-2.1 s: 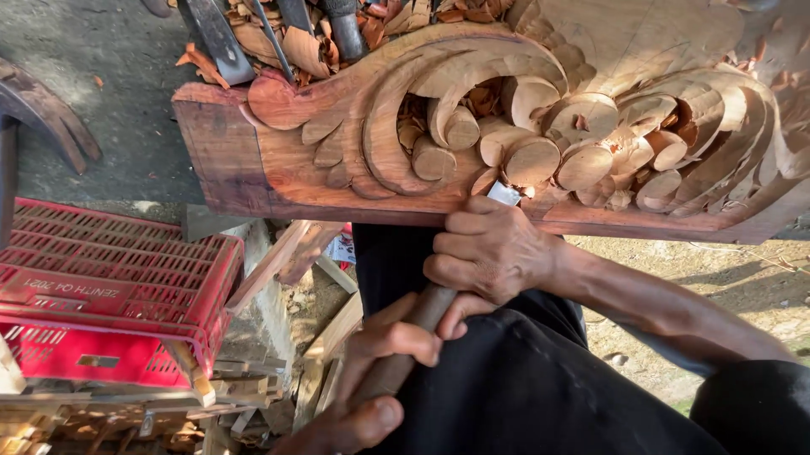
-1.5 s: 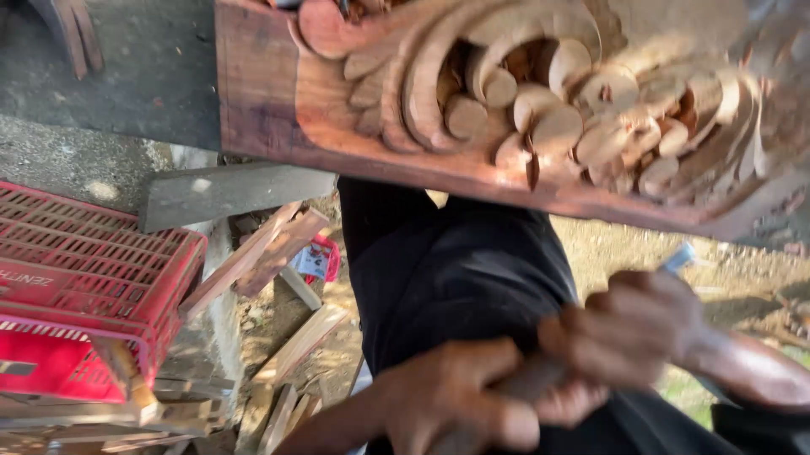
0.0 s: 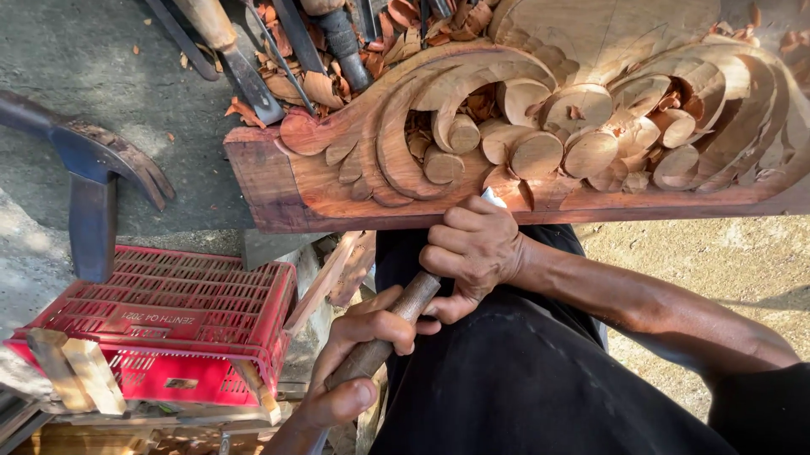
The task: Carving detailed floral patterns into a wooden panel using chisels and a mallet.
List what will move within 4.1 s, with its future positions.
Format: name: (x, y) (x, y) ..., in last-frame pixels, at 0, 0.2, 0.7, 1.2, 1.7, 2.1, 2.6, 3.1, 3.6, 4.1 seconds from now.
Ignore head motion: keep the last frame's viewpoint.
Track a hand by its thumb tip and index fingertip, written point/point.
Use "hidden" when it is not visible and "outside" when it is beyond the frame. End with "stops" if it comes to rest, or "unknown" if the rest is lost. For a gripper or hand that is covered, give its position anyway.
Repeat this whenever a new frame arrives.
flat chisel with dark wooden handle: (415, 296) (437, 282) (417, 307) (414, 306) (432, 301) (418, 314) (425, 311) (475, 311) (497, 336) (432, 333)
left hand: (373, 390)/(417, 349) (402, 377)/(430, 339) (386, 400)/(417, 354) (396, 403)/(422, 344) (408, 390)/(431, 338) (397, 411)/(426, 353) (405, 400)/(433, 350) (461, 427)/(487, 377) outside/(467, 422) outside/(392, 422)
right hand: (425, 304)/(437, 260) (436, 299)/(460, 253) (425, 325)/(437, 262) (433, 310)/(449, 261) (435, 299)/(459, 263) (439, 320)/(449, 269) (438, 304)/(460, 267) (467, 301)/(497, 287) (485, 388)/(498, 340) (513, 182)/(523, 167)

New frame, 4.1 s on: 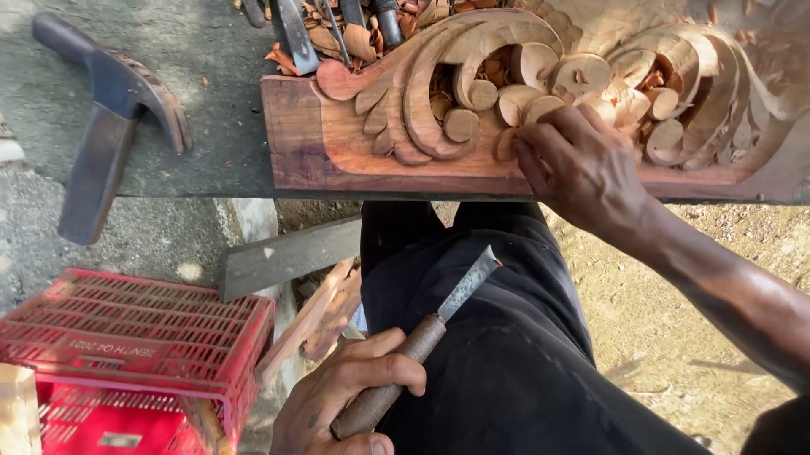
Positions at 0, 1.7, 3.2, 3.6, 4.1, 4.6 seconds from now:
flat chisel with dark wooden handle: (424, 336) outside outside outside hidden hidden
claw hammer: (111, 124) (111, 124) (157, 127) (167, 134) (254, 279) hidden
large gouge with long wooden handle: hidden outside hidden (775, 249) (708, 180) hidden
left hand: (389, 438)/(398, 368) outside (179, 150)/(146, 139) (181, 170)/(168, 120) (283, 387)/(287, 300) unknown
right hand: (519, 150)/(528, 137) (501, 182)/(517, 135) (651, 109)/(640, 131) (655, 215)/(687, 201) (606, 179)/(616, 187) (597, 188)/(636, 153)

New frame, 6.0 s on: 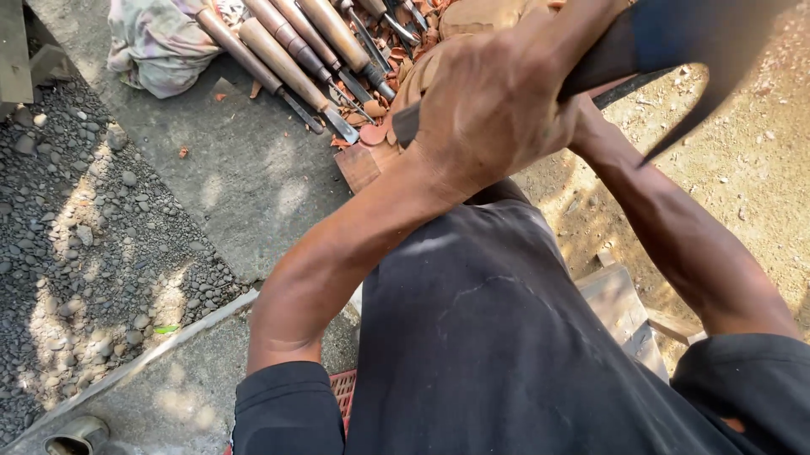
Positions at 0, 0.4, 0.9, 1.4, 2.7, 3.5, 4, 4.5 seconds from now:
claw hammer: (614, 51) (541, 83) (478, 58) (543, 55) (568, 35) (530, 40) (476, 90) hidden
left hand: (571, 80)/outside (491, 73)/(510, 39) (441, 93)/(452, 50) (510, 77)/outside (523, 47)/outside (498, 65)/(511, 21) (461, 90)/(460, 71) unknown
right hand: (502, 150)/(501, 128) (496, 180)/(495, 162) (516, 93)/(528, 84) (492, 109)/(502, 72) (491, 147)/(500, 114) (513, 116)/(526, 103) (504, 147)/(513, 132) (511, 107)/(521, 92)

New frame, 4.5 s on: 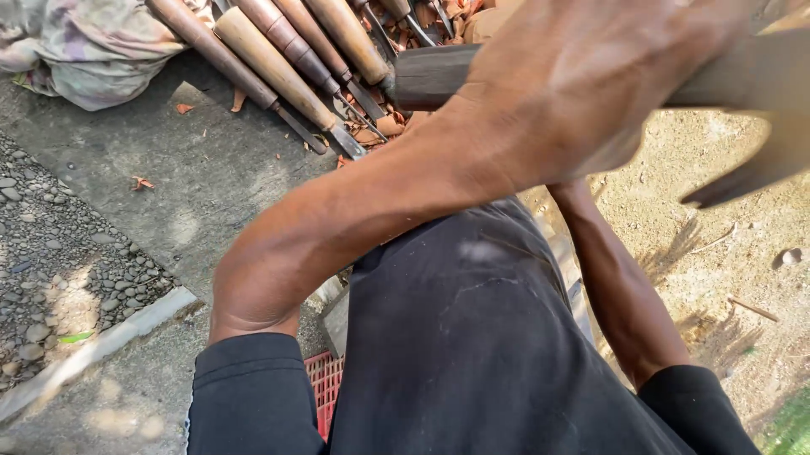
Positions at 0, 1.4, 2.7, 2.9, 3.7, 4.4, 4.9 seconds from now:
claw hammer: hidden (617, 54) (577, 91) (606, 70) (281, 221) (289, 218) (289, 218)
right hand: (538, 111)/(551, 94) (544, 122)/(558, 112) (510, 167)/(519, 158) (514, 157)/(523, 147) (549, 17)/(563, 8) outside outside

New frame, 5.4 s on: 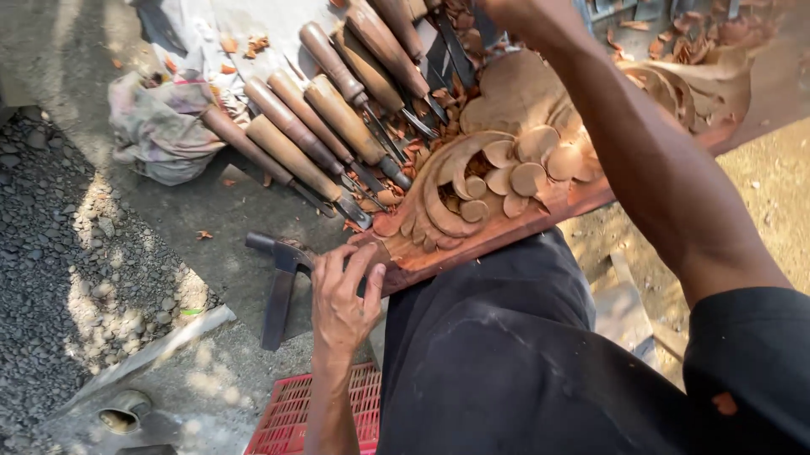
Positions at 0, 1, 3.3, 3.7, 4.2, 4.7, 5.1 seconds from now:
flat chisel with dark wooden handle: outside outside hidden (412, 286) (425, 261) (434, 260) (431, 266)
left hand: (381, 270)/(375, 247) (406, 277)/(386, 239) (394, 260)/(394, 231) (414, 299)/(421, 272) (433, 252)/(441, 235) (438, 250)/(445, 235) (433, 257)/(441, 241)
right hand: (462, 13)/outside outside (532, 122)/(533, 114) (427, 298)/(428, 259) (430, 277)/(448, 243) (435, 277)/(450, 240) (438, 279)/(455, 243)

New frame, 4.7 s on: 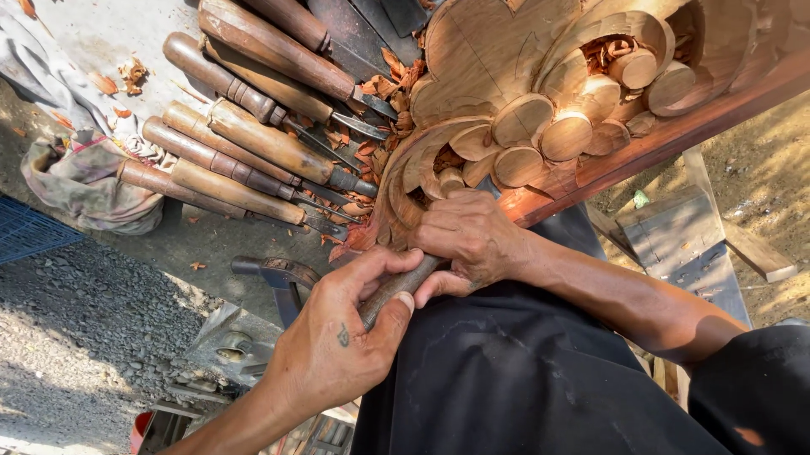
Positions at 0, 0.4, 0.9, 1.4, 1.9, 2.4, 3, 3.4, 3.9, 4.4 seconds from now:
flat chisel with dark wooden handle: (424, 265) (422, 268) (422, 270) (421, 278) (429, 265) (421, 275) (403, 263) (402, 349) (433, 413) (498, 405)
left hand: (404, 300)/(416, 263) (406, 297)/(417, 264) (399, 304)/(411, 265) (405, 306)/(415, 268) (405, 300)/(417, 255) (406, 318)/(412, 270) (380, 286)/(404, 248) (381, 405)/(421, 363) outside/(428, 429) outside/(516, 438)
right hand: (418, 309)/(433, 250) (424, 306)/(440, 251) (415, 308)/(418, 252) (421, 313)/(434, 257) (417, 298)/(429, 244) (414, 312)/(414, 253) (396, 275)/(410, 224) (411, 358)/(416, 319) (437, 435)/(436, 374) (504, 424)/(475, 371)

